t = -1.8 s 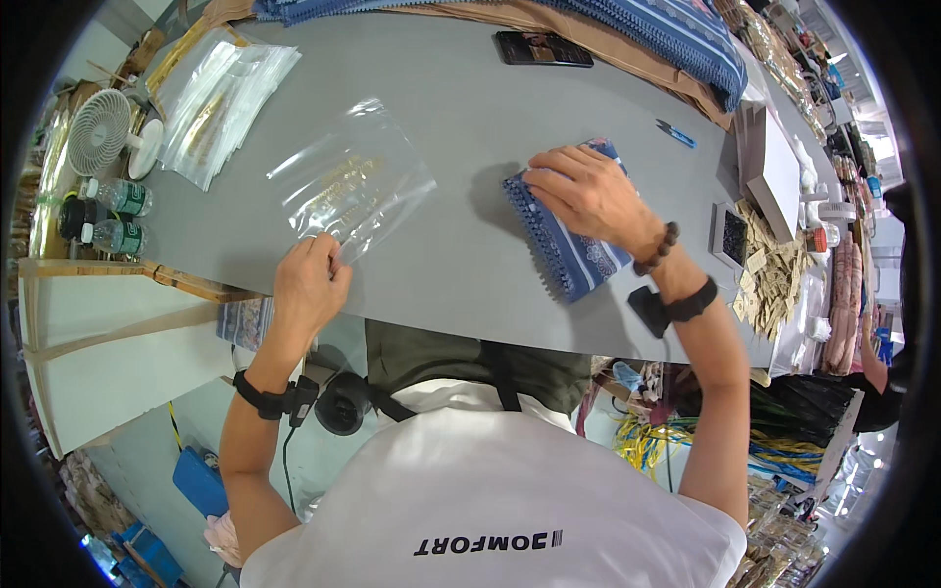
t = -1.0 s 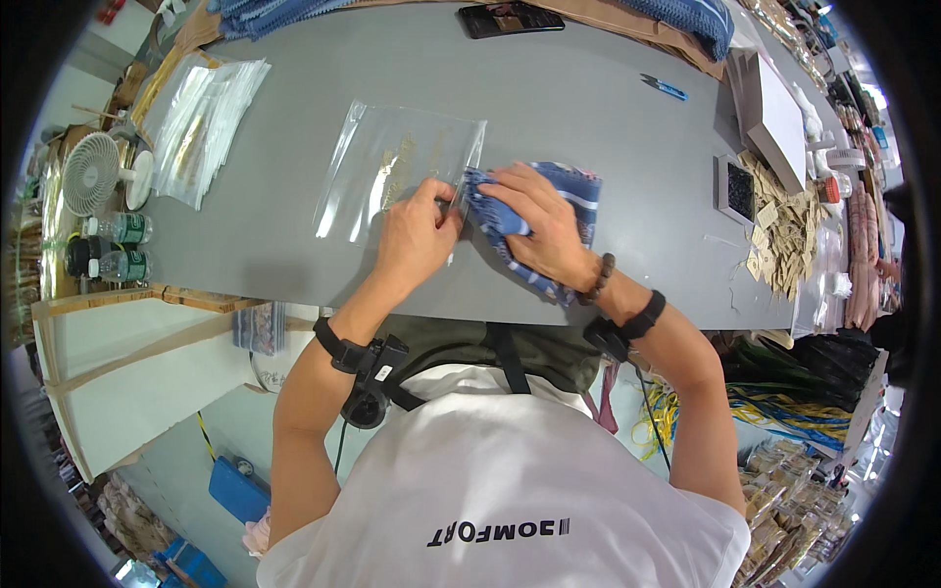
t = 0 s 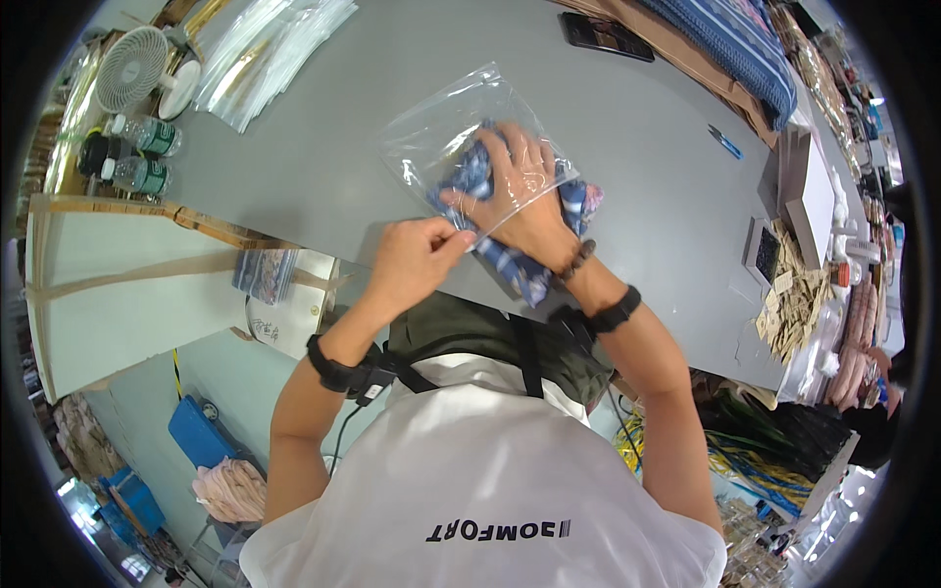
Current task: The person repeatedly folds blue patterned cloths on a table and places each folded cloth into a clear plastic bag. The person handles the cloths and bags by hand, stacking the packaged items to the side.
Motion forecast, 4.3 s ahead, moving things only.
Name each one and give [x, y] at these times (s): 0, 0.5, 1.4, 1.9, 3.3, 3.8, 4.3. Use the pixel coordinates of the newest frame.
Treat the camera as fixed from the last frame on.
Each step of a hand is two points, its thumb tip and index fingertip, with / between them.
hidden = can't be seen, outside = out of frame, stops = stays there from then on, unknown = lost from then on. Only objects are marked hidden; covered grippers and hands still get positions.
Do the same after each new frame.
blue patterned cloth: [518, 210] [469, 196] [422, 175] [411, 189] [395, 256] [257, 266] [260, 278]
clear plastic bag: [473, 154] [456, 180] [427, 178] [412, 190] [395, 256] [257, 266] [260, 278]
left hand: [467, 234]/[451, 248] [480, 272]/[468, 280] [437, 222]/[450, 171] [423, 240]/[434, 190] [384, 312]/[391, 309] [273, 288]/[271, 293] [264, 279]/[260, 266]
right hand: [450, 200]/[488, 130] [433, 193]/[467, 131] [433, 219]/[433, 156] [446, 263]/[461, 172] [536, 239]/[541, 247] [557, 225]/[560, 232] [603, 170]/[607, 179]

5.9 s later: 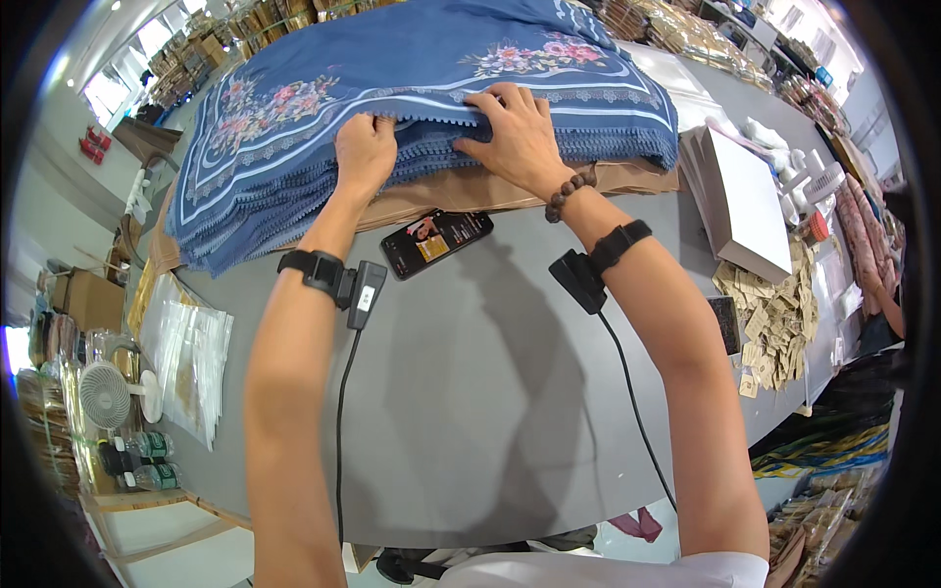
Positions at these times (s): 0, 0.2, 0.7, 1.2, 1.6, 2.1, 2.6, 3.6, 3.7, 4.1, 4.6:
blue patterned cloth: [419, 62] [424, 58] [445, 52] [402, 96] [419, 148] [448, 190] [427, 406] [450, 398] [450, 398] [451, 383] [453, 435]
left hand: [397, 109]/[384, 124] [436, 131]/[429, 138] [265, 126]/[276, 132] [243, 170]/[245, 172] [230, 220]/[237, 234] [350, 289]/[354, 250] [71, 386]/[72, 351] [296, 506]/[291, 486] [274, 447]/[274, 432] [280, 307]/[281, 305] [263, 426]/[259, 411]
right hand: [465, 135]/[474, 104] [502, 107]/[484, 85] [676, 99]/[669, 76] [831, 212]/[829, 199] [728, 214]/[718, 196] [581, 253]/[561, 238] [873, 291]/[852, 253] [626, 462]/[641, 454] [622, 379]/[634, 372] [573, 235]/[581, 232] [637, 346]/[624, 340]

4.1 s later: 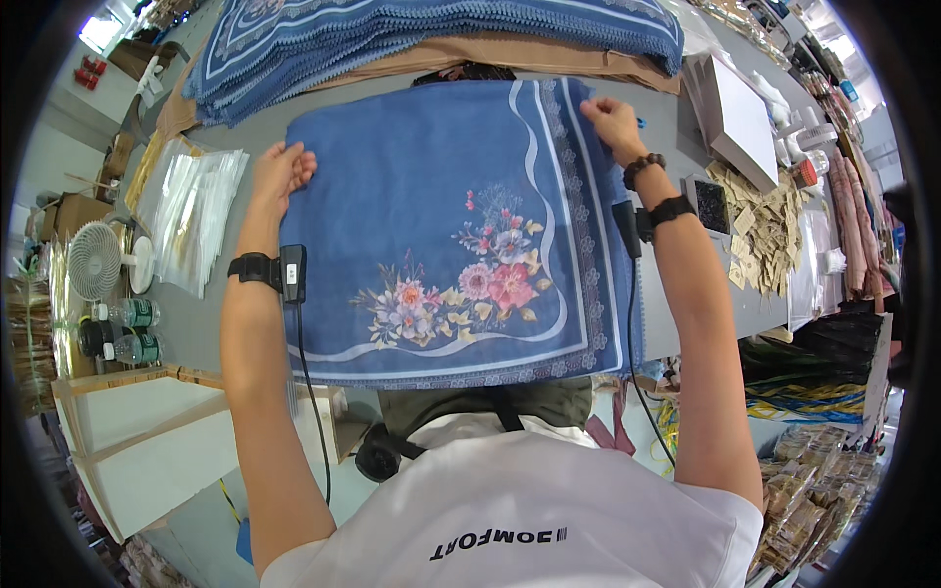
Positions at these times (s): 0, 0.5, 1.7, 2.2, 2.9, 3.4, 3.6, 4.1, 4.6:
blue patterned cloth: [456, 232] [454, 283] [459, 269] [507, 261] [492, 265] [460, 267] [466, 270] [531, 241] [531, 241]
clear plastic bag: hidden hidden hidden hidden hidden hidden hidden [191, 212] [334, 244]
left hand: [299, 144]/[297, 148] [260, 269]/[258, 255] [302, 284]/[298, 274] [511, 279]/[511, 263] [475, 264]/[473, 235] [403, 279]/[392, 257] [296, 248]/[292, 229] [206, 236]/[201, 231] [325, 311]/[324, 309]
right hand: [583, 108]/[590, 110] [637, 208]/[626, 200] [619, 239]/[640, 225] [603, 248]/[632, 246] [541, 243]/[534, 224] [432, 263]/[413, 233] [450, 258]/[436, 224] [522, 217]/[522, 181] [383, 313]/[376, 288]

